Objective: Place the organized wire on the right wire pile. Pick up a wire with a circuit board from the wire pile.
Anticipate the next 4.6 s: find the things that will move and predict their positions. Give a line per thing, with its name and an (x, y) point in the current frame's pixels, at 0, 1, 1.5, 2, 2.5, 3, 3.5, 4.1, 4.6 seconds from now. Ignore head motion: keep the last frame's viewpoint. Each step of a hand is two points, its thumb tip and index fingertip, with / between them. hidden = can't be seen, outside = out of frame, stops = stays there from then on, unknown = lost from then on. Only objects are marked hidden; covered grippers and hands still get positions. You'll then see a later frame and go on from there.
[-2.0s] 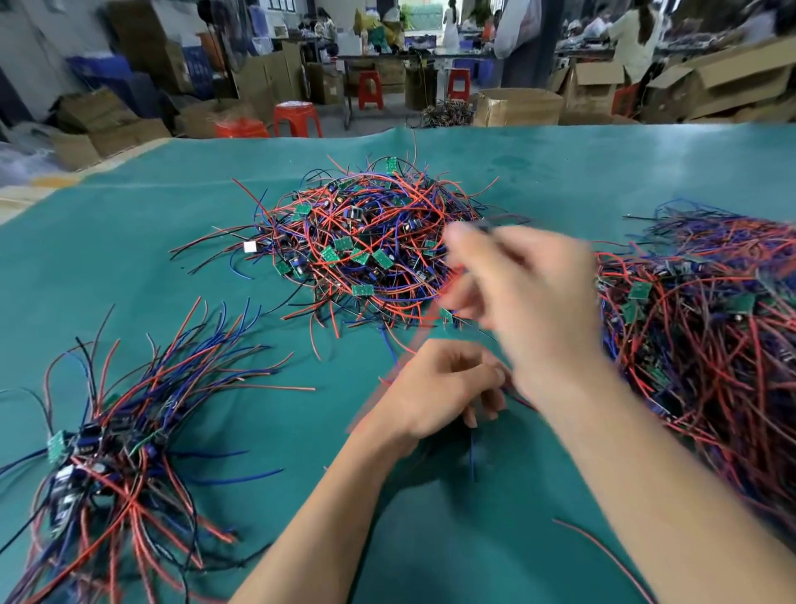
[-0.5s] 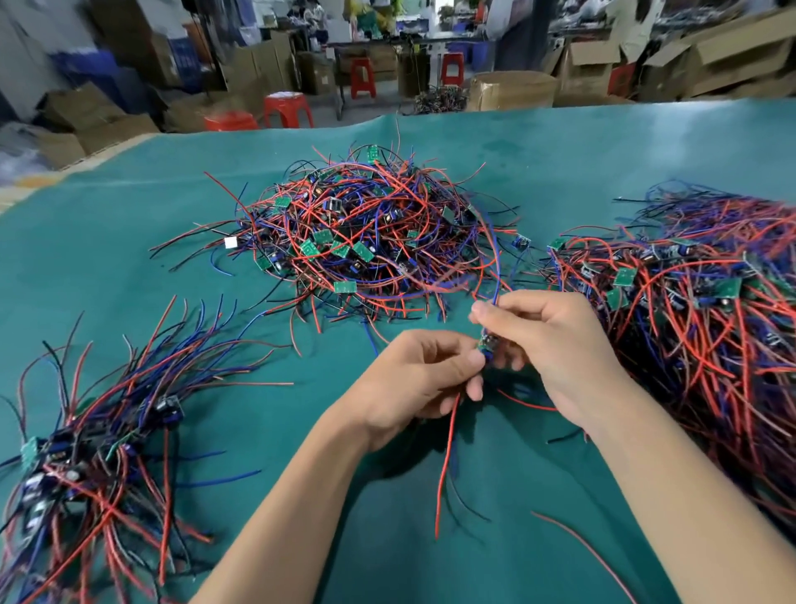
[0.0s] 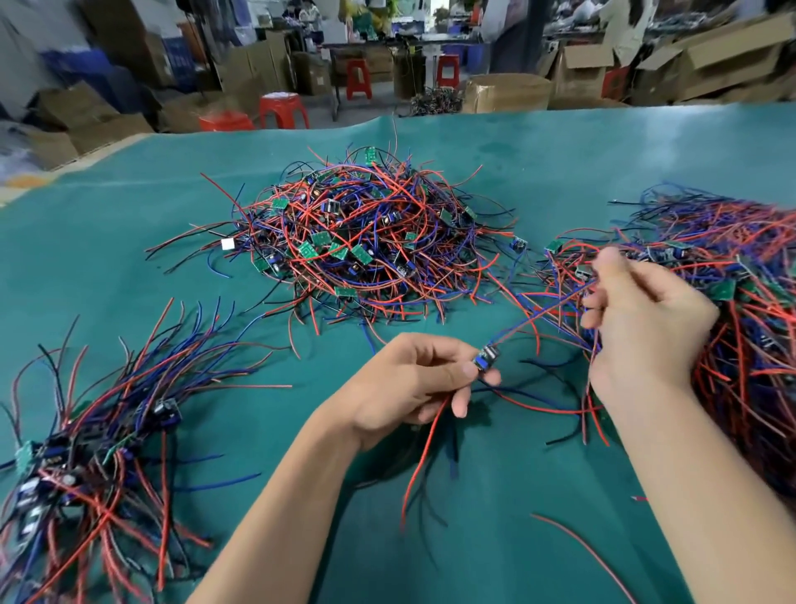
wire with small circuit board: (485, 357) (607, 261) (362, 181) (182, 402) stops
wire with small circuit board: hidden hidden hidden hidden (425, 237) (488, 310) (498, 325) (461, 330) (482, 338)
left hand: (477, 364)/(494, 377) (482, 367)/(490, 389) (466, 379)/(467, 388) (446, 377)/(449, 378) (470, 370)/(484, 368) (431, 316)/(458, 323) (382, 278)/(426, 309) (476, 348)/(478, 335) (482, 358)/(481, 364)
right hand: (610, 251)/(601, 264) (585, 246)/(584, 283) (318, 192)/(325, 218) (337, 309)/(343, 292) (404, 218)/(408, 227) (471, 287)/(470, 301) (495, 280)/(489, 303) (460, 305)/(454, 314) (529, 267)/(525, 279)

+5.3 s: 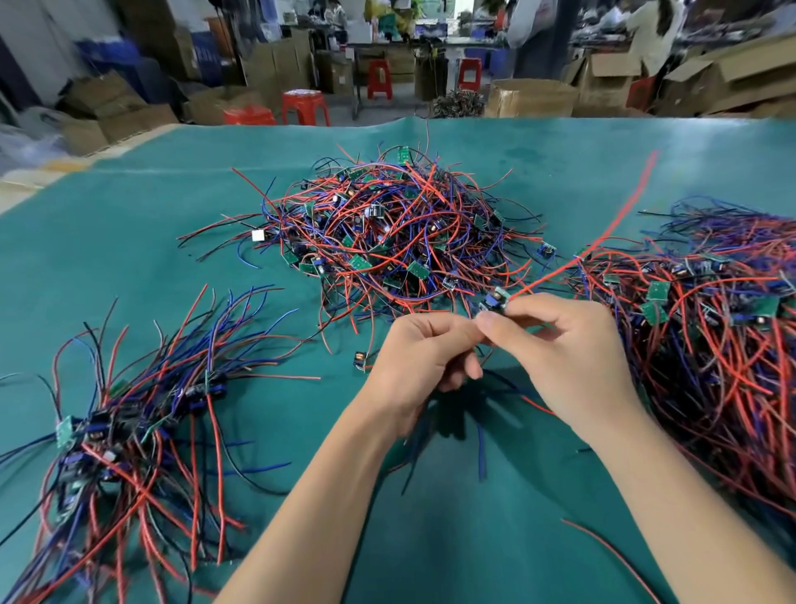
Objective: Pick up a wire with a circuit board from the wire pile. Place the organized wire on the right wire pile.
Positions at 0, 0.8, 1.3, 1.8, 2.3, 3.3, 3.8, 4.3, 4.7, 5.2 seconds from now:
wire with small circuit board: (495, 300) (664, 276) (715, 288) stops
wire with small circuit board: (361, 360) (361, 360) (360, 364) (480, 276) (471, 319) (516, 314) (532, 304) (524, 322) (519, 333) (514, 326)
left hand: (483, 325)/(487, 353) (499, 359)/(514, 370) unknown
right hand: (482, 312)/(488, 332) (646, 243)/(658, 304) (376, 360)/(369, 349) (495, 284)/(493, 283) (473, 345)/(485, 350) (513, 297)/(512, 296) (536, 285)/(524, 290) (523, 286)/(508, 303) (523, 289)/(529, 320) (712, 257)/(672, 261)

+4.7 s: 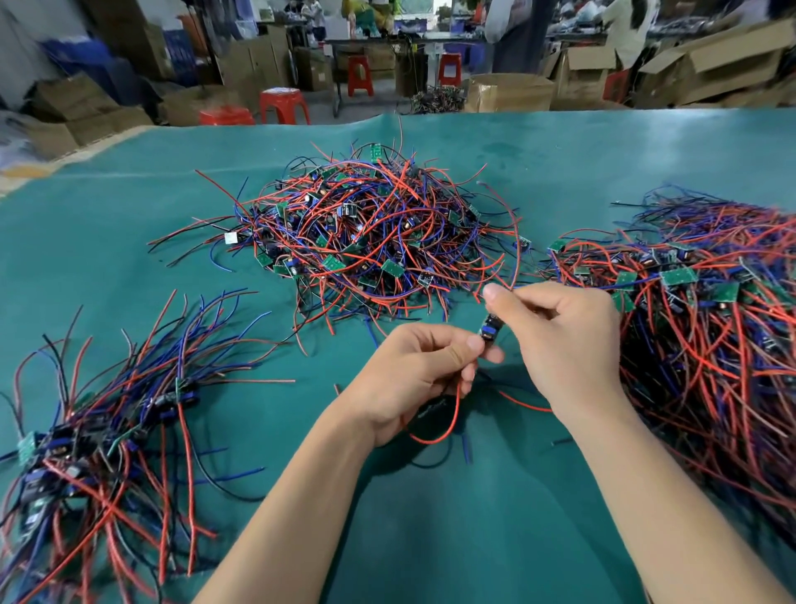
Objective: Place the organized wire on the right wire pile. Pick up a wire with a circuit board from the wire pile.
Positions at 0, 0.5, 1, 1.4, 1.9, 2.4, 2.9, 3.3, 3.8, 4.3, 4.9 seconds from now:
wire with small circuit board: (490, 328) (485, 321) (471, 301) (699, 209) hidden hidden hidden hidden hidden hidden hidden
wire with small circuit board: hidden hidden hidden (390, 268) (390, 268) (412, 261) (443, 324) (444, 314) (452, 315) (480, 330) (461, 316)
left hand: (482, 343)/(499, 360) (476, 334)/(490, 355) (472, 333)/(488, 358) (493, 368)/(515, 382) (488, 370)/(505, 373) (481, 366)/(499, 362) (442, 320)/(459, 334) (444, 320)/(471, 324) (459, 329)/(466, 341) (480, 351)/(487, 366) (458, 336)/(469, 353)
right hand: (493, 283)/(501, 314) (672, 245)/(636, 250) (469, 296)/(462, 304) (691, 188)/(659, 209) (440, 254)/(449, 252) (417, 270)/(435, 277) (447, 338)/(458, 345) (451, 331)/(447, 308) (449, 335)/(458, 341) (484, 315)/(479, 320) (580, 259)/(566, 276)

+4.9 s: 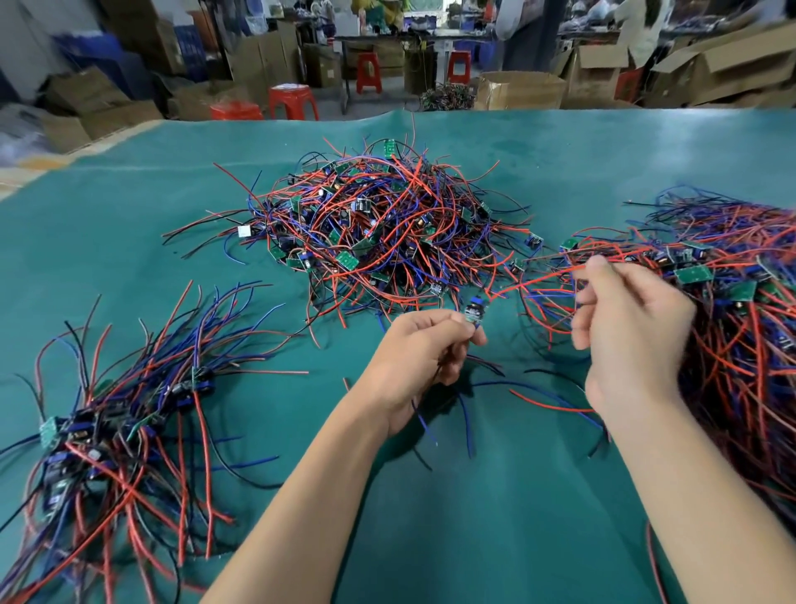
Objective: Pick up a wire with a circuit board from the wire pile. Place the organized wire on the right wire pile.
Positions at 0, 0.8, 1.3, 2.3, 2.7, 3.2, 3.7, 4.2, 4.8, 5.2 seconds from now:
wire with small circuit board: (474, 311) (604, 253) (668, 259) hidden hidden hidden hidden hidden hidden hidden
wire with small circuit board: hidden hidden hidden (422, 237) (467, 287) (464, 304) (497, 323) (491, 319) (508, 301) (657, 249)
left hand: (470, 330)/(483, 347) (513, 352)/(524, 376) (504, 360)/(518, 374) (488, 355)/(505, 349) (455, 296)/(475, 303) (460, 319)/(464, 311) (495, 337)/(508, 359) (484, 328)/(501, 350) (487, 332)/(507, 356) (509, 365)/(529, 395)
right hand: (595, 256)/(581, 273) (590, 240)/(591, 260) (653, 171)/(692, 253) (431, 224)/(432, 233) (515, 295)/(500, 301) (498, 349)/(485, 350) (495, 308)/(482, 311) (673, 240)/(634, 263) (498, 305)/(496, 302) (647, 239)/(647, 236)

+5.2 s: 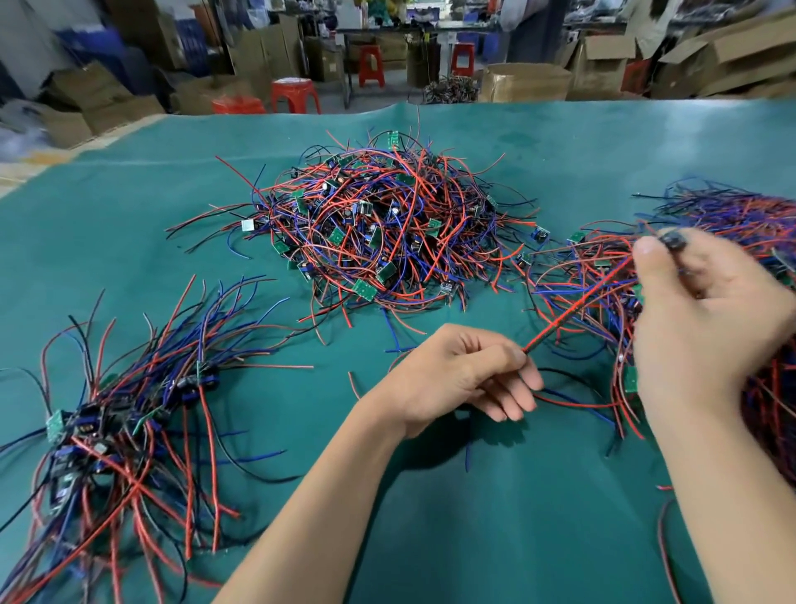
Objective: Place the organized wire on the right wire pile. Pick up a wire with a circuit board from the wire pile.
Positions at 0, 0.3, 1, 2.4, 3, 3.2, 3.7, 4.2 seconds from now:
wire with small circuit board: (670, 240) (729, 226) hidden hidden hidden hidden hidden hidden
wire with small circuit board: (364, 289) (364, 289) (365, 290) (466, 318) (475, 315) (479, 298) (473, 288) (480, 308)
left hand: (517, 359)/(537, 389) (512, 358)/(532, 376) (488, 362)/(512, 361) (463, 301)/(489, 322) (470, 306)/(487, 304) (468, 299)/(486, 300) (473, 283)/(474, 325) (486, 315)/(505, 332)
right hand: (660, 230)/(660, 227) (712, 215)/(718, 202) (393, 311)/(382, 289) (483, 330)/(483, 330) (473, 331)/(490, 354) (480, 305)/(483, 330) (474, 306)/(464, 325) (486, 302)/(481, 303)

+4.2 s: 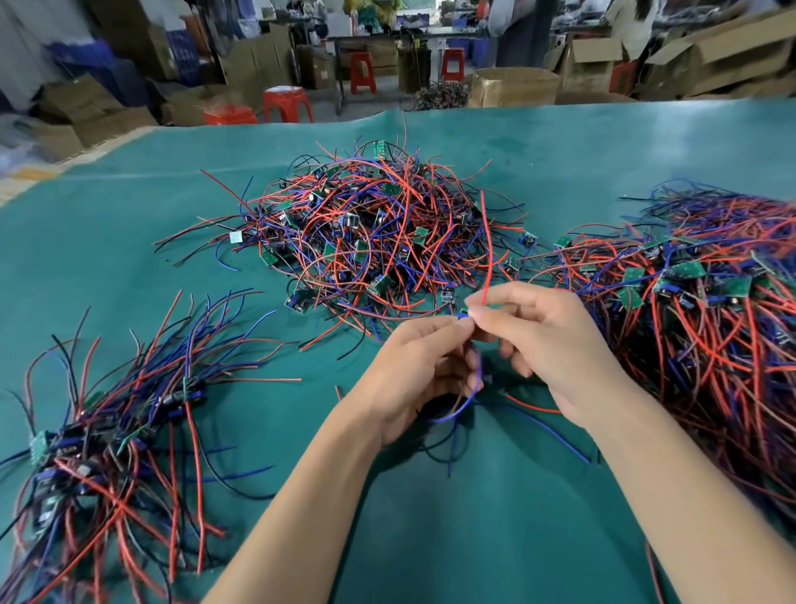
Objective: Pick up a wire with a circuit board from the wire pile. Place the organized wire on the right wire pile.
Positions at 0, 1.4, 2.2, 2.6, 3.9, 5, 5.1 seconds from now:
wire with small circuit board: (465, 318) (470, 311) (680, 226) hidden hidden hidden hidden
wire with small circuit board: hidden hidden hidden hidden (456, 306) (488, 331) (488, 331)
left hand: (471, 323)/(491, 340) (471, 322)/(478, 352) (488, 353)/(493, 380) (491, 345)/(497, 372) (453, 318)/(466, 332) (479, 339)/(483, 346) (480, 339)/(484, 351)
right hand: (471, 311)/(466, 311) (468, 294)/(469, 313) (673, 185)/(676, 238) (501, 225)/(538, 244) (451, 427)/(441, 414) (483, 316)/(485, 317) (486, 315)/(489, 314)

